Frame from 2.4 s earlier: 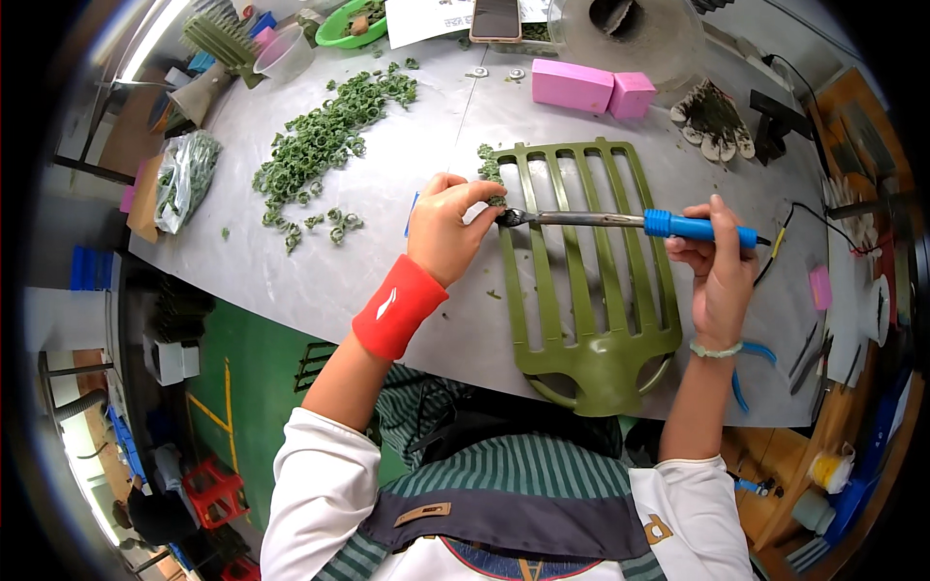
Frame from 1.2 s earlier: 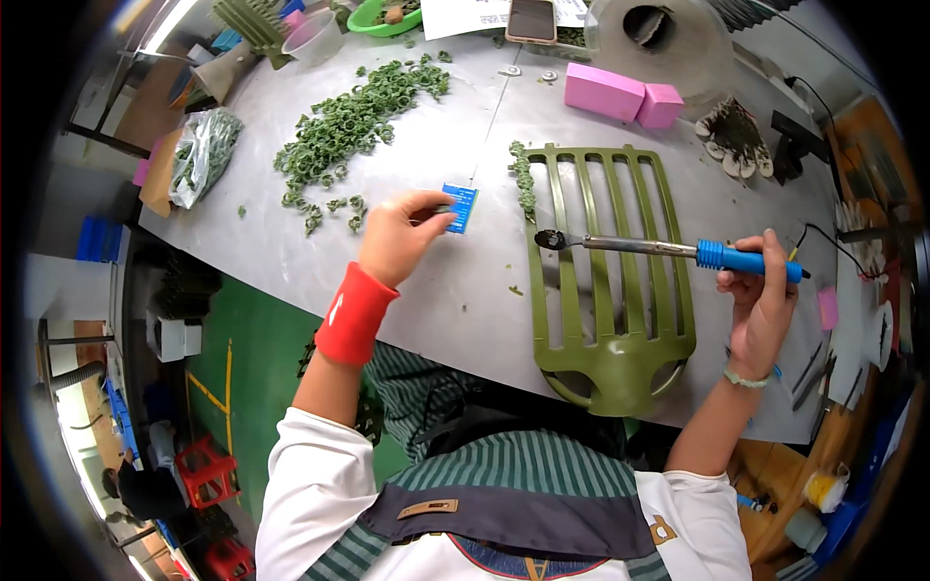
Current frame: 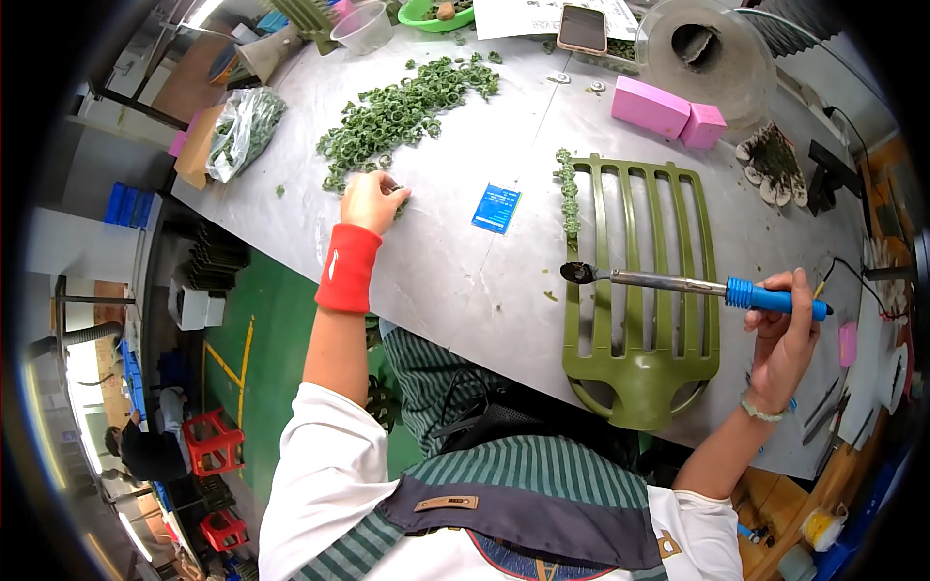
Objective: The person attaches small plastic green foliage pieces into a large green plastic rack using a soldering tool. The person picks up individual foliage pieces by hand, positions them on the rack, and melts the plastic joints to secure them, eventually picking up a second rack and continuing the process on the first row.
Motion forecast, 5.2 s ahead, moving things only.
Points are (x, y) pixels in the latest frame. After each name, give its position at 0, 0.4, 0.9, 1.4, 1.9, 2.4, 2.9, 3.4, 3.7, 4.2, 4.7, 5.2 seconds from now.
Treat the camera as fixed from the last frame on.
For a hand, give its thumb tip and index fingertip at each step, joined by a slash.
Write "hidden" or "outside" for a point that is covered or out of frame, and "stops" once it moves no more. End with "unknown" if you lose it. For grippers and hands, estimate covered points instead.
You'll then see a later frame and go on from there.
blue-handled soldering iron: (712, 289) (719, 286) (701, 278) (711, 305) (726, 303) (711, 298) (723, 312) (718, 320) (722, 321) (724, 323) (703, 314) (717, 339)
small green foliage piece: (395, 190) (524, 227) (571, 246) (573, 256) stops
small green foliage piece: hidden (399, 213) (399, 213) (392, 211) (473, 227) (570, 270) stops
small green foliage piece: hidden hidden hidden hidden hidden hidden hidden (392, 187) (422, 208) (549, 288) (576, 293) (572, 295)
left hand: (399, 193)/(387, 189) (528, 241)/(538, 221) (560, 253)/(573, 236) (404, 201)/(397, 194) (473, 228)/(481, 216) (567, 275)/(574, 260) (572, 278)/(579, 261) (389, 183)/(378, 188) (422, 209)/(413, 202) (547, 295)/(556, 276) (565, 297)/(579, 283) (424, 202)/(420, 185)
right hand: (804, 275)/(777, 285) (806, 279)/(780, 287) (782, 270)/(757, 276) (805, 287)/(778, 298) (817, 290)/(791, 299) (795, 286)/(769, 293) (810, 297)/(788, 304) (815, 302)/(787, 316) (820, 309)/(791, 319) (814, 314)/(787, 319) (786, 300)/(760, 305) (817, 318)/(788, 335)

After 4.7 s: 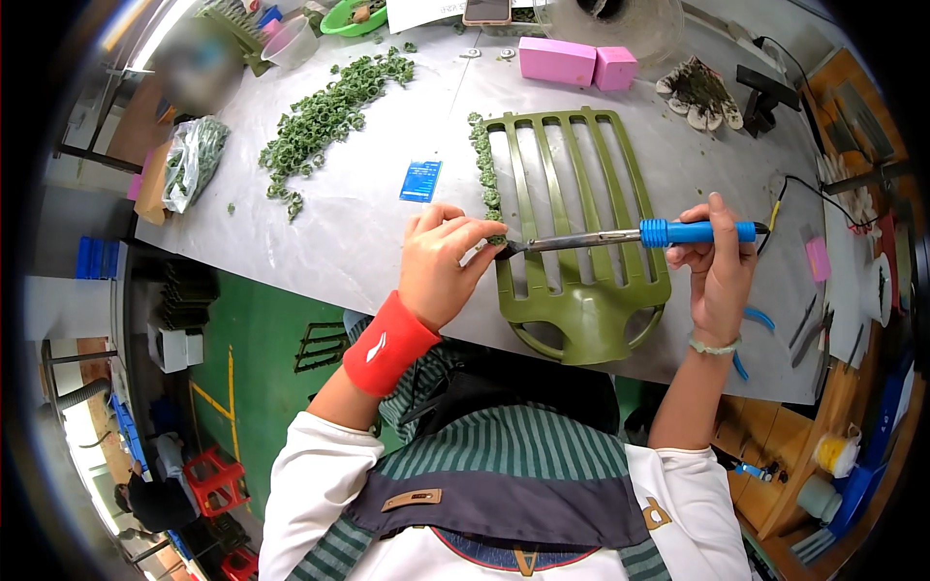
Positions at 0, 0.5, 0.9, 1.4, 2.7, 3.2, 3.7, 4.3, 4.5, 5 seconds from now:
blue-handled soldering iron: (634, 235) (655, 258) (659, 258) (660, 260) (679, 192) (626, 133) (641, 141) (669, 175) (672, 180) (674, 190)
small green foliage piece: hidden hidden (307, 220) (475, 267) (496, 265) stops
small green foliage piece: hidden hidden hidden hidden (348, 154) (498, 111) (505, 117) stops
left hand: (493, 249)/(501, 231) (352, 190)/(346, 175) (322, 219)/(310, 211) (476, 274)/(484, 253) (357, 155)/(354, 149) (502, 122)/(505, 111) (507, 128)/(508, 111) (397, 86)/(396, 90) (418, 66)/(421, 62) (424, 58)/(419, 50)
right hand: (721, 202)/(695, 215) (760, 211)/(732, 237) (765, 213)/(736, 236) (756, 221)/(729, 238) (774, 175)/(747, 186) (703, 120)/(678, 130) (721, 124)/(696, 136) (763, 163)/(737, 174) (766, 163)/(738, 177) (773, 171)/(745, 183)

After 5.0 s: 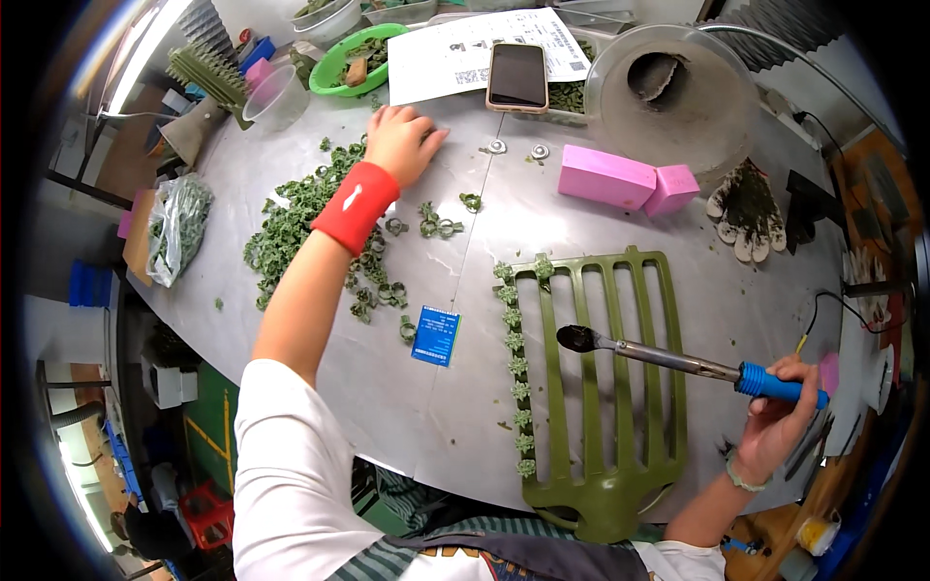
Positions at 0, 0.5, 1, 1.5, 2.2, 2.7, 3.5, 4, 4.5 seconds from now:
blue-handled soldering iron: (715, 370) (712, 366) (710, 374) (713, 354) (682, 326) (702, 358) (698, 344) (693, 352) (705, 365)
small green foliage piece: hidden (384, 113) (388, 110) (432, 205) (548, 287) stops
left hand: (434, 135)/(429, 122) (395, 160)/(391, 157) (385, 112)/(387, 94) (427, 218)/(434, 197) (545, 291)/(551, 275) (494, 224)/(500, 208) (534, 318)/(545, 297) (538, 315)/(547, 299) (411, 283)/(428, 269)
right hand: (817, 369)/(787, 375) (816, 363)/(786, 372) (818, 369)/(787, 376) (815, 353)/(782, 359) (767, 321)/(736, 327) (798, 347)/(766, 354) (786, 338)/(757, 341) (781, 343)/(752, 345) (802, 353)/(770, 359)

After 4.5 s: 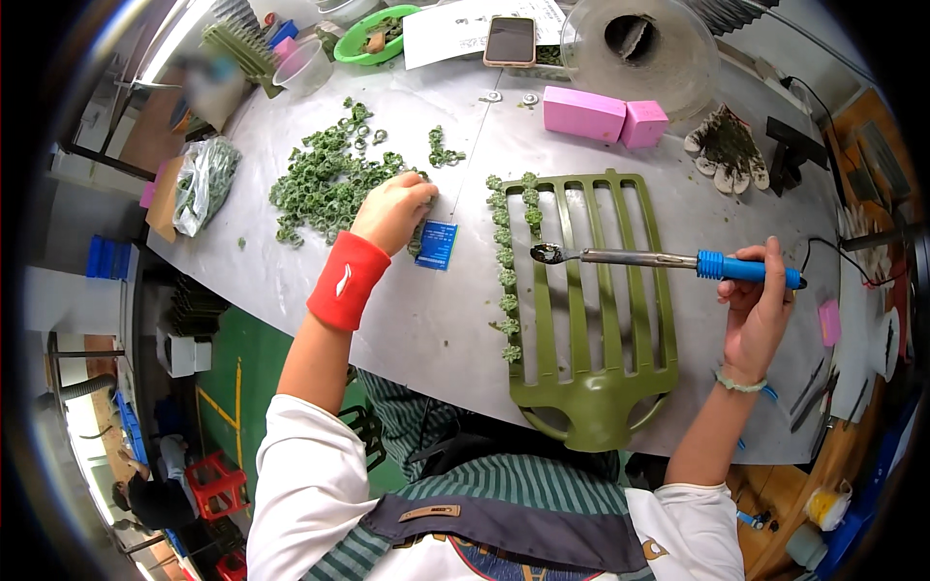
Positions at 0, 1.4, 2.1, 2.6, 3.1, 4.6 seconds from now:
blue-handled soldering iron: (683, 261) (686, 276) (683, 273) (689, 283) (693, 291) (673, 292)
small green foliage piece: (429, 199) (536, 235) stops
small green foliage piece: hidden hidden (428, 198) (428, 198) (426, 188) (535, 272)
left hand: (419, 205)/(434, 192) (425, 172)/(421, 154) (526, 260)/(535, 241) (533, 263)/(538, 246) (432, 192)/(424, 184) (535, 283)/(542, 269)
right hand: (778, 246)/(748, 256) (783, 257)/(752, 270) (770, 260)/(742, 267) (776, 265)/(748, 274) (790, 269)/(759, 283) (760, 272)/(731, 282)

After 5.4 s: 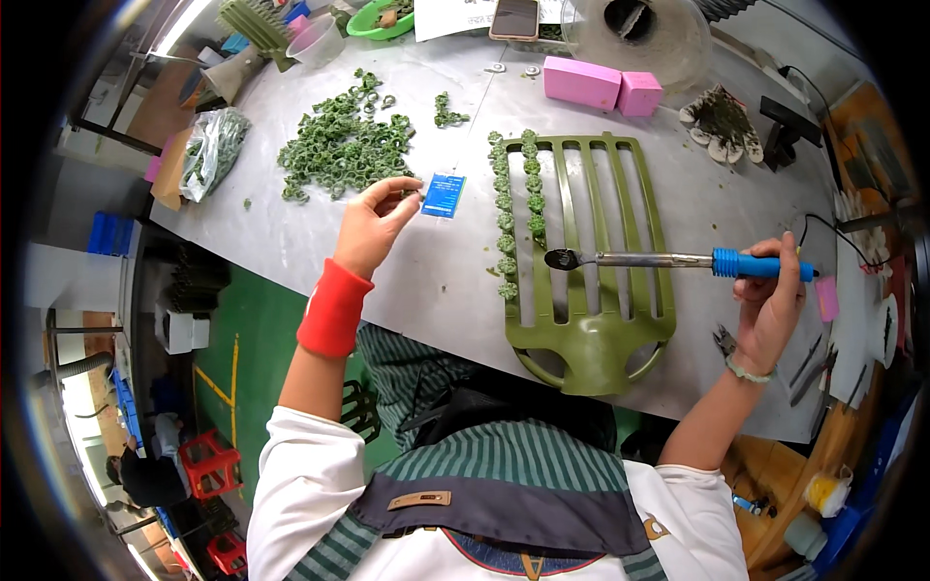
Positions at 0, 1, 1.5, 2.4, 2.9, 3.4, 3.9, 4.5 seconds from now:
blue-handled soldering iron: (696, 260) (692, 269) (692, 274) (697, 275) (678, 273) (701, 295) (702, 293) (684, 290)
small green foliage piece: (417, 193) (543, 248) (538, 245) (538, 245) (538, 245) (538, 245) (538, 245) hidden
small green foliage piece: hidden hidden (411, 179) (509, 258) (536, 262) (539, 264) (539, 264) hidden
small green foliage piece: hidden hidden hidden (439, 233) (439, 233) (439, 233) (435, 237) (540, 285)
left hand: (416, 197)/(419, 187) (540, 254)/(549, 237) (419, 179)/(404, 179) (511, 273)/(521, 253) (533, 274)/(544, 257) (436, 215)/(421, 215) (429, 235)/(432, 219) (537, 297)/(545, 278)
right hand: (793, 239)/(763, 253) (784, 245)/(758, 254) (791, 246)/(762, 263) (790, 253)/(761, 266) (764, 247)/(735, 261) (802, 263)/(771, 281) (803, 266)/(772, 282) (775, 261)/(744, 276)

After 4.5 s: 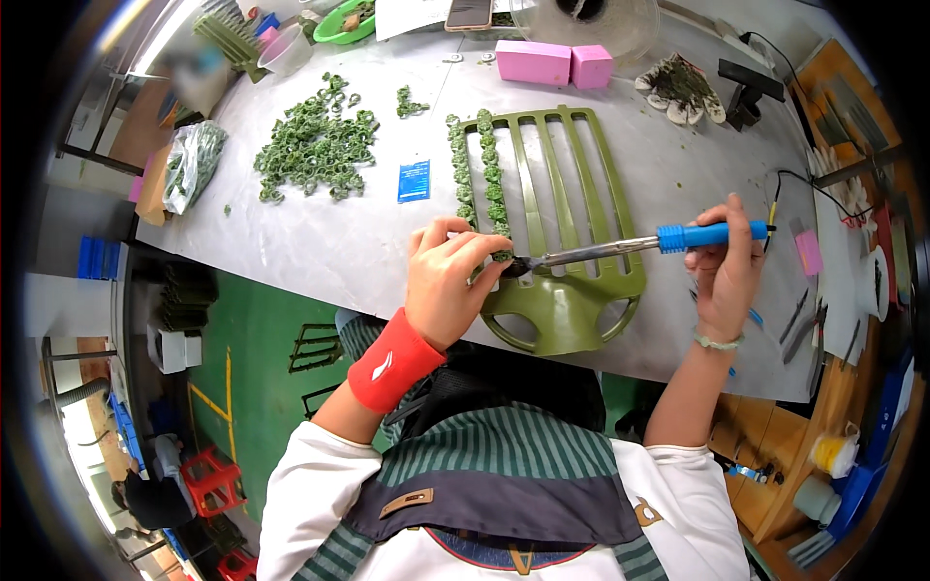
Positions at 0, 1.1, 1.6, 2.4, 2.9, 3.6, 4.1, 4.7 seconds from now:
blue-handled soldering iron: (648, 243) (709, 196) (717, 186) (717, 186) (704, 183) (656, 152) (626, 134) (643, 150)
small green foliage piece: hidden hidden hidden hidden hidden (435, 113) (509, 120) (512, 124)
left hand: (501, 265)/(506, 244) (568, 339)/(565, 291) (594, 301)/(583, 233) (612, 301)/(616, 232) (409, 101)/(398, 104) (434, 119)/(440, 107) (510, 124)/(513, 111) (431, 89)/(431, 83)
right hand: (738, 202)/(708, 222) (803, 208)/(774, 211) (805, 208)/(777, 207) (802, 206)/(777, 207) (797, 197)/(770, 202) (747, 145)/(719, 156) (705, 126)/(679, 137) (733, 137)/(705, 149)

